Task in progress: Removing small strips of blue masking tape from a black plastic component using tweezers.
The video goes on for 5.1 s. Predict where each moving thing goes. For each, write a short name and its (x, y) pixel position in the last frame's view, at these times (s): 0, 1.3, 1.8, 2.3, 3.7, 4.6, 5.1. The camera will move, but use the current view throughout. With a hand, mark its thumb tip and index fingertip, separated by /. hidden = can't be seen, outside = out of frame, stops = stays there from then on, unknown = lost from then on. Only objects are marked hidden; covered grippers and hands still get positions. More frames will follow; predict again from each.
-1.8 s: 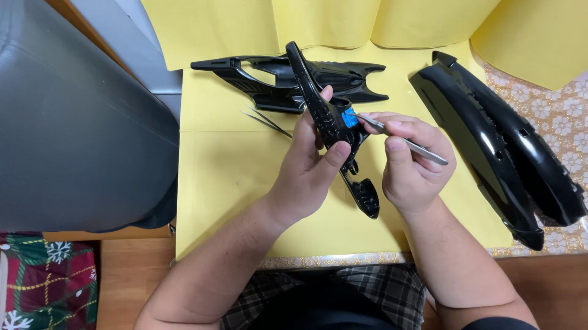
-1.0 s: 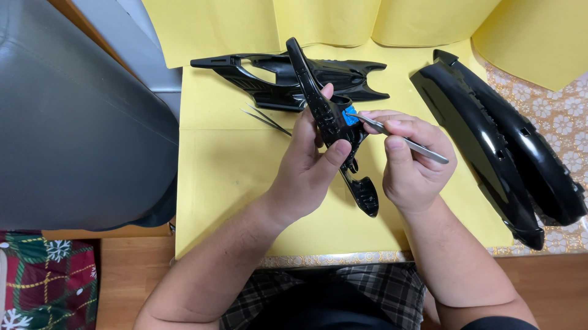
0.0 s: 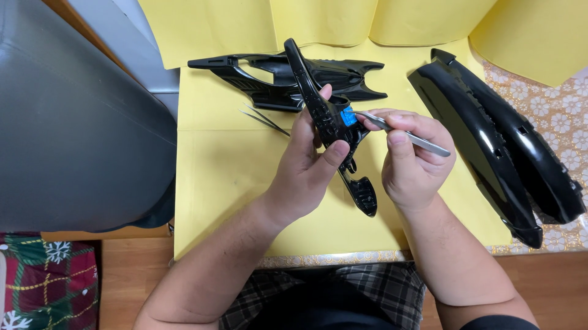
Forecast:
black two-pronged plastic component with blue tape: (334, 126) (333, 125) (334, 125) (334, 125) (343, 130) (348, 134) (349, 134)
silver curved-tip tweezers: (401, 134) (398, 133) (401, 131) (398, 131) (415, 101) (403, 104) (403, 104)
left hand: (342, 144)/(325, 92) (343, 142)/(325, 91) (343, 144)/(326, 92) (343, 143)/(326, 92) (353, 152)/(338, 98) (359, 160)/(352, 107) (360, 160)/(351, 105)
right hand: (394, 132)/(390, 123) (390, 131)/(389, 123) (395, 127)/(390, 119) (391, 129)/(388, 121) (389, 117)/(396, 104) (374, 125)/(392, 109) (372, 122)/(390, 110)

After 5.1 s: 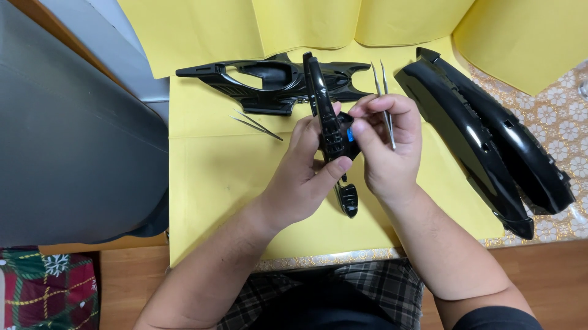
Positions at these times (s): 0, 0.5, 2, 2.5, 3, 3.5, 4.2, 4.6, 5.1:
black two-pronged plastic component with blue tape: (335, 136) (346, 159) (319, 150) (320, 151) (321, 151) (320, 152) (320, 151) (320, 152) (317, 148)
silver curved-tip tweezers: (386, 105) (438, 101) (391, 119) (388, 122) (386, 123) (390, 122) stops
left hand: (347, 161)/(336, 108) (342, 181)/(347, 137) (307, 131)/(331, 110) (306, 132)/(332, 110) (310, 133)/(332, 111) (308, 133)/(333, 111) (306, 132)/(331, 110) (307, 133)/(330, 111) (306, 136)/(326, 110)
right hand: (357, 123)/(374, 111) (435, 114)/(430, 89) (388, 121)/(378, 115) (381, 123)/(374, 119) (377, 126)/(372, 121) (383, 124)/(376, 120) stops

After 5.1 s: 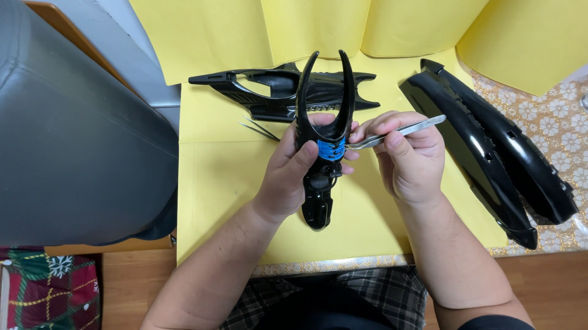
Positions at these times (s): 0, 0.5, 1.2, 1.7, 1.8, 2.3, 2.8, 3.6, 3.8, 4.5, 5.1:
silver curved-tip tweezers: (397, 132) (394, 132) (393, 132) (390, 132) (390, 133) (388, 130) (384, 131) (388, 131) stops

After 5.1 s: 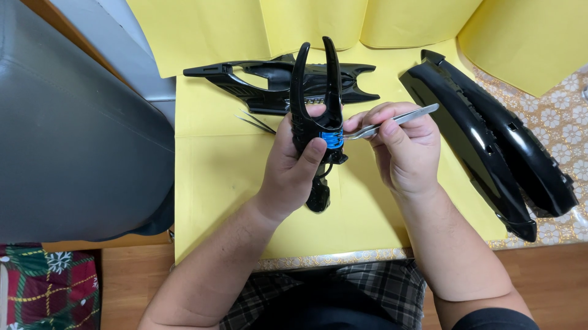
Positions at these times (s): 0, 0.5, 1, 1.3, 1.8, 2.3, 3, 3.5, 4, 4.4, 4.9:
black two-pronged plastic component with blue tape: (322, 142) (320, 142) (320, 141) (321, 140) (328, 143) (334, 147) (322, 143) (320, 141) (314, 147) (315, 148) (319, 148)
silver curved-tip tweezers: (390, 123) (390, 122) (391, 120) (410, 131) (379, 151) (377, 160) (376, 165) (375, 131) (415, 140) (447, 119) (403, 144)
left hand: (316, 138)/(320, 108) (317, 140)/(322, 108) (315, 139)/(320, 111) (321, 141)/(316, 110) (340, 146)/(326, 112) (345, 153)/(338, 120) (331, 154)/(320, 135) (318, 147)/(308, 107) (301, 137)/(314, 104) (304, 139)/(318, 107) (310, 143)/(320, 111)
right hand: (385, 120)/(376, 120) (386, 119)/(376, 119) (391, 117)/(379, 119) (386, 118)/(377, 123) (356, 134)/(352, 131) (362, 138)/(359, 145) (354, 145)/(350, 142) (388, 133)/(375, 124) (408, 132)/(417, 103) (416, 122)/(406, 112) (367, 148)/(367, 140)

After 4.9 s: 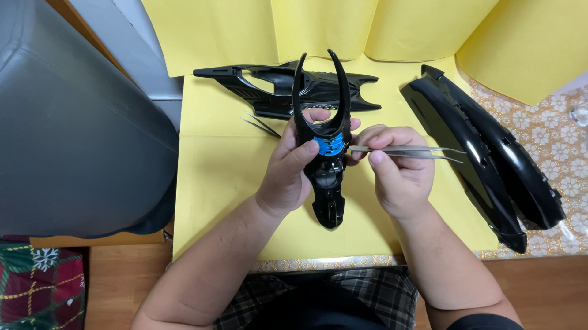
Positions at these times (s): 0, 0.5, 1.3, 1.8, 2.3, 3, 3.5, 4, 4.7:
silver curved-tip tweezers: (407, 151) (402, 156) (398, 156) (395, 155) (396, 154) (413, 158) (405, 176) stops
left hand: (318, 146)/(328, 116) (322, 150)/(331, 118) (323, 149)/(332, 117) (324, 150)/(332, 118) (322, 150)/(331, 116) (326, 152)/(330, 118) (336, 165)/(326, 106) stops
right hand: (372, 153)/(372, 146) (367, 157)/(367, 150) (363, 161)/(366, 152) (363, 160)/(363, 152) (365, 159)/(367, 150) (382, 155)/(373, 147) (370, 169)/(370, 155) stops

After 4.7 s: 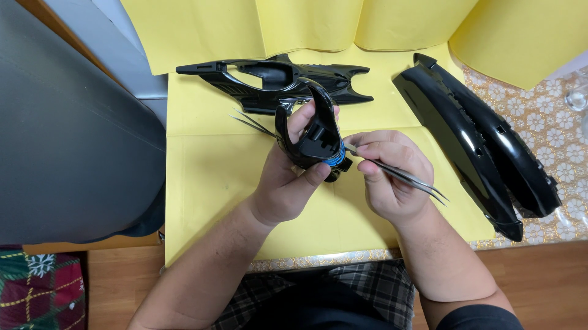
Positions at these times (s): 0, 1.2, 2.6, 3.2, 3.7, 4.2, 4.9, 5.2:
black two-pronged plastic component with blue tape: (319, 148) (310, 143) stops
silver curved-tip tweezers: (396, 171) (365, 134) (358, 141) stops
left hand: (327, 164)/(312, 102) (305, 153)/(308, 95) (306, 157)/(300, 99) (310, 157)/(300, 99) (312, 157)/(302, 98) stops
right hand: (360, 165)/(358, 153) (366, 138)/(355, 125) (357, 144)/(350, 135) (358, 142)/(351, 136) stops

